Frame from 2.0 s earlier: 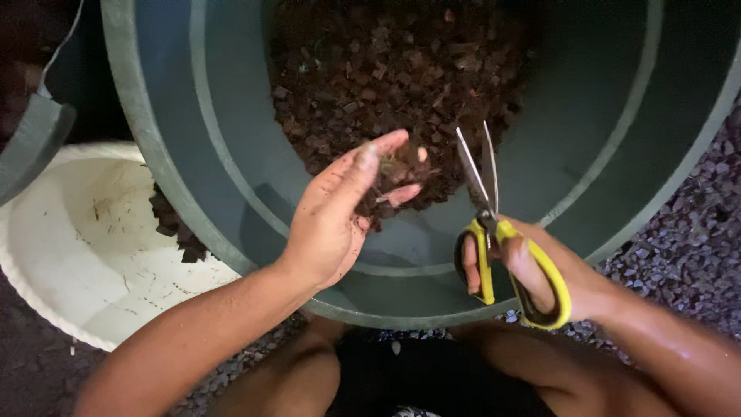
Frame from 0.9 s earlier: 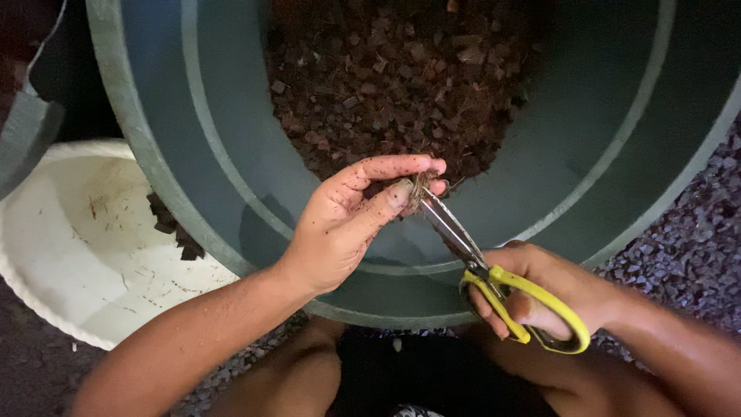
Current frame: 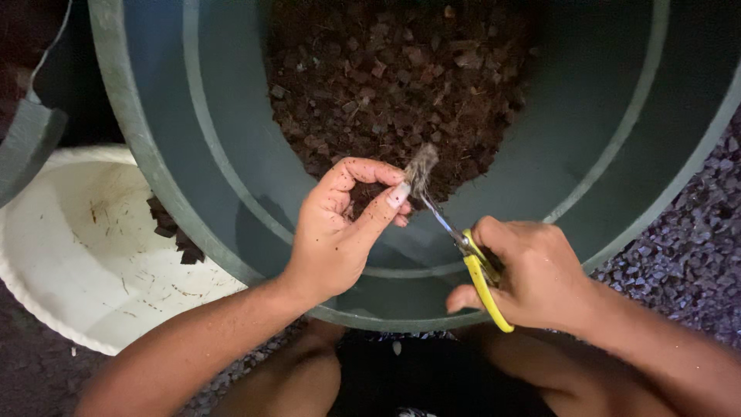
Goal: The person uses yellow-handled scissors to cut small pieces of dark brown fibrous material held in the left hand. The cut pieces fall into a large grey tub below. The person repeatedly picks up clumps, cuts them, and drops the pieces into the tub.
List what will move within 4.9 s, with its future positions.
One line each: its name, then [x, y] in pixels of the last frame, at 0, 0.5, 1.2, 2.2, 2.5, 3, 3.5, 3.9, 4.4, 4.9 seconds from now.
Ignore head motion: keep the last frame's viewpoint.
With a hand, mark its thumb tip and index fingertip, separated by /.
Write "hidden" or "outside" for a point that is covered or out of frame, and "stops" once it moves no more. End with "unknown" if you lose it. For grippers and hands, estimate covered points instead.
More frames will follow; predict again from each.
yellow-handled scissors: [467, 244] [470, 236] [459, 242] [540, 160] [531, 254] [476, 282] [480, 257] [476, 247] [469, 239] [467, 235]
clump of stringy brown husk fibre: [419, 170] [438, 200] [437, 199] hidden hidden hidden hidden hidden hidden hidden
small bunch of dark husk chips and fibre: hidden hidden hidden [379, 73] [381, 134] [416, 163] [408, 175] [403, 188] stops
left hand: [397, 195]/[398, 182] [417, 214]/[420, 202] [420, 210]/[427, 198] [334, 28]/[390, 29] [258, 93]/[391, 71] [338, 172]/[406, 115] [378, 178]/[410, 151] [395, 195]/[408, 169] [389, 189]/[405, 158] [394, 190]/[402, 177]
right hand: [450, 309]/[491, 259] [453, 279]/[474, 263] [455, 289]/[464, 264] [535, 182]/[529, 190] [612, 277]/[522, 304] [493, 297]/[489, 327] [470, 312]/[486, 282] [457, 306]/[496, 261] [450, 304]/[491, 255] [448, 277]/[486, 255]

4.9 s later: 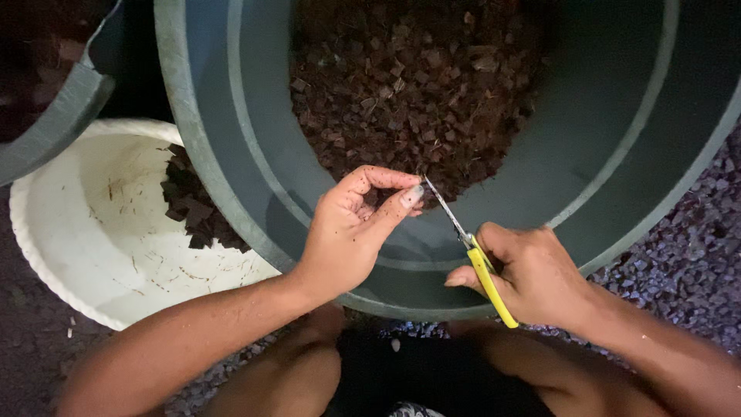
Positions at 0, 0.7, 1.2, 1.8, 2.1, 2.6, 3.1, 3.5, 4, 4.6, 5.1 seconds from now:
yellow-handled scissors: [471, 244] [455, 236] [461, 225] [470, 264] [456, 257] [544, 150] [519, 174] [511, 179] [518, 183] [519, 204] [486, 241]
dark brown husk chip: hidden hidden hidden hidden hidden hidden hidden [361, 152] [387, 168] [436, 198] [433, 214]
left hand: [409, 197]/[416, 185] [421, 208]/[423, 198] [414, 189]/[424, 168] [396, 167]/[422, 134] [397, 172]/[428, 152] [348, 91]/[340, 48] [327, 169]/[320, 133] [364, 162]/[360, 152] [377, 186]/[371, 183] [426, 207]/[428, 183] [418, 220]/[417, 201]
right hand: [452, 283]/[488, 265] [438, 283]/[460, 254] [445, 254]/[467, 252] [485, 286]/[477, 302] [458, 283]/[460, 292] [506, 187]/[550, 174] [496, 196]/[539, 187] [489, 208]/[536, 201] [497, 208]/[543, 200] [493, 252]/[534, 221] [466, 298]/[504, 248]

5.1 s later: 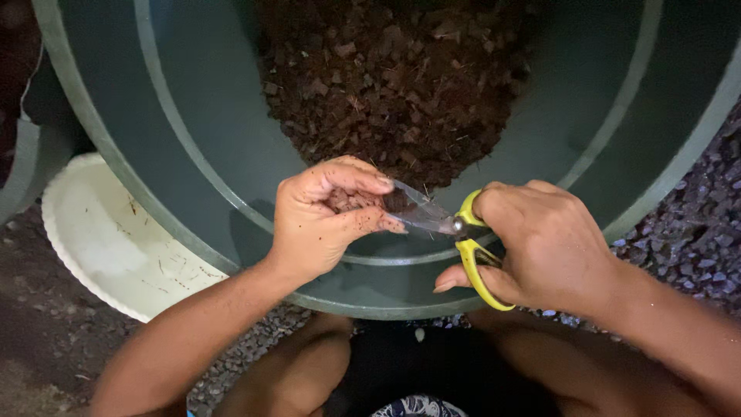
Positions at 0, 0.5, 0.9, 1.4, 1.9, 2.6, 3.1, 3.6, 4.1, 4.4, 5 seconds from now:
yellow-handled scissors: [460, 227] [461, 252] [451, 265] [446, 250] [440, 243] [539, 101] [551, 97] [562, 101] [566, 101] [556, 113] [555, 114]
dark brown husk chip: [397, 202] [397, 209] [398, 224] [402, 200] hidden hidden hidden hidden hidden hidden hidden
left hand: [381, 210]/[376, 189] [388, 230]/[379, 158] [395, 237]/[394, 161] [398, 214]/[381, 118] [403, 217]/[375, 101] [424, 129]/[445, 80] [374, 52]/[378, 42] [339, 50]/[388, 67] [424, 115]/[443, 70] [421, 146]/[446, 128] [400, 98]/[398, 94]
right hand: [438, 292]/[481, 234] [457, 321]/[476, 269] [461, 341]/[465, 289] [438, 292]/[457, 283] [430, 272]/[454, 280] [511, 134]/[548, 156] [524, 130]/[545, 153] [535, 125]/[540, 146] [537, 127]/[542, 150] [531, 141]/[539, 160] [530, 142]/[539, 162]

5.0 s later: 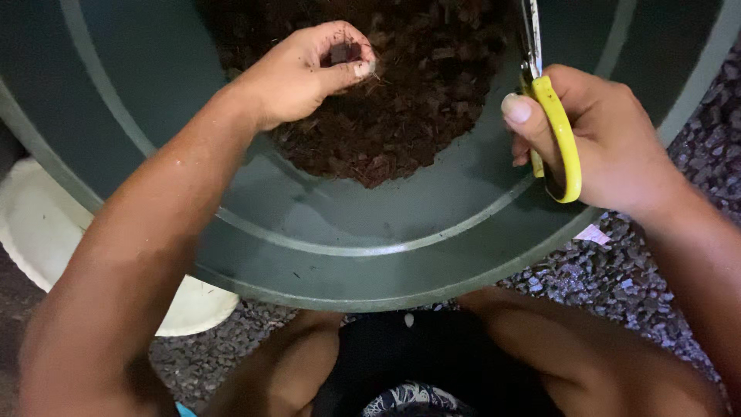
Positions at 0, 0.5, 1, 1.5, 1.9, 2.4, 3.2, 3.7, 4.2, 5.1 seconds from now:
yellow-handled scissors: [534, 76] [532, 80] [530, 83] [527, 82] [498, 120] [498, 124] [508, 107] [541, 68] [481, 140] [474, 163]
small tuft of brown husk fibre: hidden hidden hidden hidden [430, 46] [465, 95] [434, 79] hidden hidden hidden
dark brown husk chip: hidden hidden hidden hidden hidden hidden hidden hidden [398, 32] [420, 82]
left hand: [368, 70]/[367, 65] [368, 73]/[377, 40] [408, 38]/[414, 28] [424, 45]/[426, 31] [405, 67]/[413, 27] [444, 106]/[445, 94] [423, 87]/[417, 60] [375, 118]/[373, 110] [401, 59]/[409, 27] [410, 99]/[419, 72]
right hand: [509, 109]/[519, 131] [510, 116]/[520, 133] [506, 118]/[515, 135] [504, 120]/[517, 133] [483, 171]/[499, 151] [484, 174]/[519, 175] [492, 149]/[502, 160] [535, 85]/[500, 128] [479, 165]/[493, 190] [465, 204]/[486, 205]

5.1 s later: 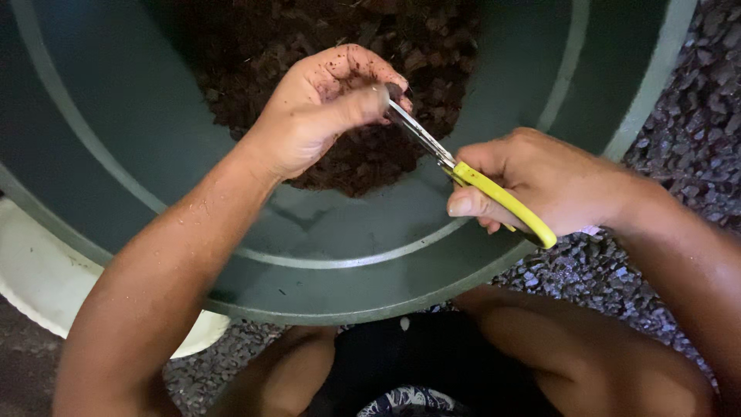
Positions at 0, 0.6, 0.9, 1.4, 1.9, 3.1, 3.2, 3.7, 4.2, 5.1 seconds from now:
yellow-handled scissors: [452, 167] [456, 155] [454, 171] [459, 163] [459, 142] [457, 125] [462, 113] [455, 129] [471, 97] [506, 69]
dark brown husk chip: [393, 93] [393, 90] [399, 114] [404, 105] [381, 42] hidden hidden hidden hidden hidden
left hand: [384, 110]/[391, 84] [396, 108]/[412, 66] [408, 136]/[423, 110] [406, 128]/[419, 101] [370, 56]/[373, 25] [383, 78]/[384, 63] [376, 70]/[379, 59] [407, 91]/[402, 71] [370, 62]/[379, 20] [323, 87]/[328, 79]
right hand: [445, 208]/[467, 207] [448, 205]/[469, 190] [451, 228]/[470, 207] [443, 209]/[473, 204] [447, 176]/[472, 189] [430, 150]/[464, 178] [433, 140]/[474, 181] [434, 162]/[475, 168] [452, 125]/[468, 152] [516, 83]/[473, 132]

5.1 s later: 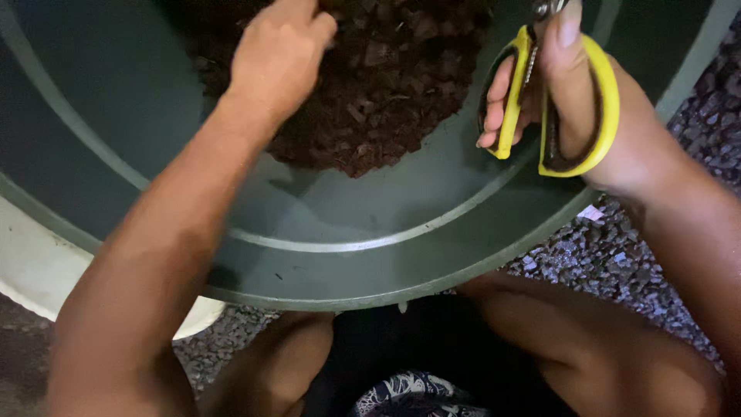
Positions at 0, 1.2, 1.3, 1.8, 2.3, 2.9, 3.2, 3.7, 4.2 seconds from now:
yellow-handled scissors: [545, 14] [505, 60] [483, 109] [465, 138] [473, 115] [469, 156] [466, 163] [463, 174] [458, 148]
small bunch of dark brown husk chips: hidden [383, 61] [369, 76] [379, 77] [328, 77] [354, 72] [358, 85] [381, 115] [352, 51]
left hand: [321, 44]/[328, 35] [361, 76]/[381, 32] [351, 85]/[373, 38] [362, 92]/[363, 64] [326, 74]/[351, 7] [354, 92]/[352, 36] [354, 104]/[332, 24] [377, 132]/outside [333, 63]/[330, 23]
right hand: [562, 27]/[495, 96] [504, 103]/[481, 128] [476, 167]/[477, 156] [449, 216]/[486, 156] [444, 166]/[509, 153] [473, 207]/[478, 200] [473, 222]/[485, 212] [473, 238]/[490, 219] [453, 201]/[479, 190]

